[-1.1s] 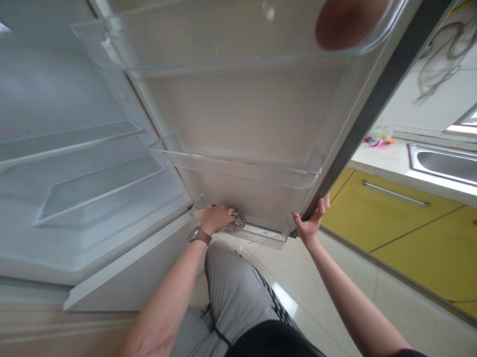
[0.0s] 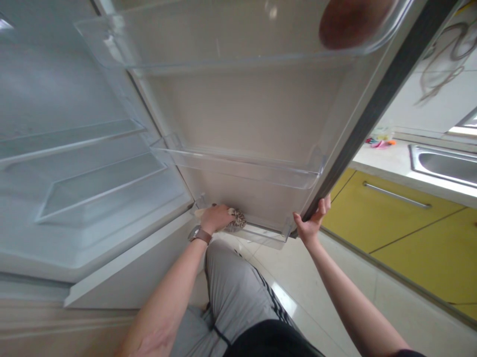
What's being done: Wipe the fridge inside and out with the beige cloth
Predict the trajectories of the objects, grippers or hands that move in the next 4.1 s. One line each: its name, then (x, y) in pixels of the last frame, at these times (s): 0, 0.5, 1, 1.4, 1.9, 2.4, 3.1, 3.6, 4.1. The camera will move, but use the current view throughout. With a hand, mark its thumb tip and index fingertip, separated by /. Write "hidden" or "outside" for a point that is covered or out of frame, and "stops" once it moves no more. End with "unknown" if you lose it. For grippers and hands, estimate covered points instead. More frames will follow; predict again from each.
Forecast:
beige patterned cloth: (235, 220) (236, 219) (238, 218) (274, 233) (213, 224) (148, 214) (200, 231) (267, 257) (208, 235)

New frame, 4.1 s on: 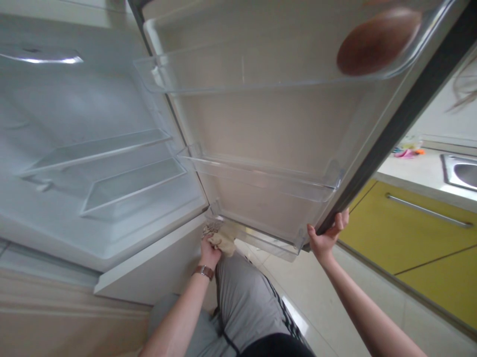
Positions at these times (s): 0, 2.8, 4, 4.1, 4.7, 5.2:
beige patterned cloth: (220, 238) (287, 271) (280, 236) (281, 239) (249, 228) (241, 225)
left hand: (217, 234)/(217, 229) (273, 259)/(276, 258) (285, 259)/(296, 249) (286, 259)/(293, 249) (243, 230)/(247, 226) (237, 228)/(240, 223)

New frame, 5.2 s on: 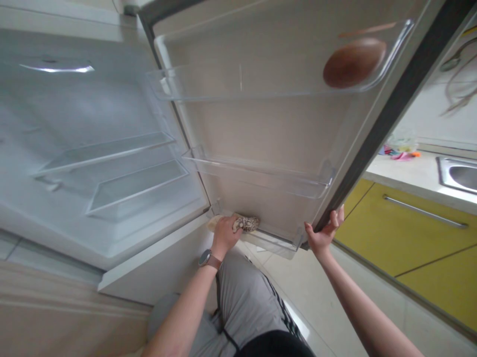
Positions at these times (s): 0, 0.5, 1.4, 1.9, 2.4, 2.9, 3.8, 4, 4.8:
beige patterned cloth: (241, 224) (241, 224) (267, 234) stops
left hand: (237, 228)/(240, 223) (237, 228)/(240, 223) (275, 244)/(271, 237) stops

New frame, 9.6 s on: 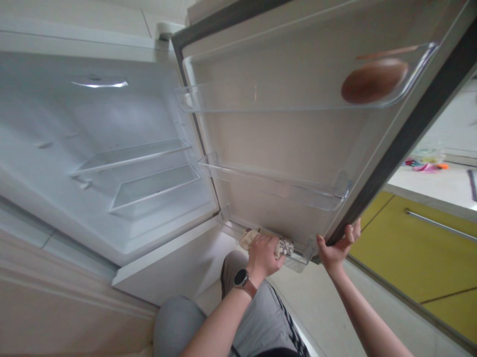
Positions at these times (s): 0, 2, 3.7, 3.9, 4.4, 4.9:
beige patterned cloth: (276, 244) (226, 218) (279, 208) (255, 192) (195, 151) (219, 155)
fridge door with clear shelves: (275, 154) (280, 156) (289, 163) (286, 164) stops
left hand: (280, 255)/(278, 249) (200, 211)/(203, 210) (260, 189)/(272, 195) unknown

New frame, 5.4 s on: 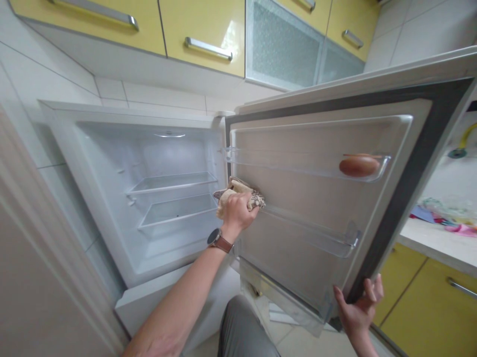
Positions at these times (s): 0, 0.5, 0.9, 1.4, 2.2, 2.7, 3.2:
beige patterned cloth: (243, 194) (244, 194) (243, 195) (246, 199) (305, 226) (256, 203) (267, 206)
fridge door with clear shelves: (297, 204) (299, 205) (298, 204) (293, 202) (293, 194) (292, 202) (291, 202)
left hand: (254, 206)/(251, 205) (255, 206)/(251, 205) (253, 204)/(250, 204) (252, 198)/(247, 198) (323, 224)/(311, 225) (257, 199)/(251, 203) (271, 198)/(267, 207)

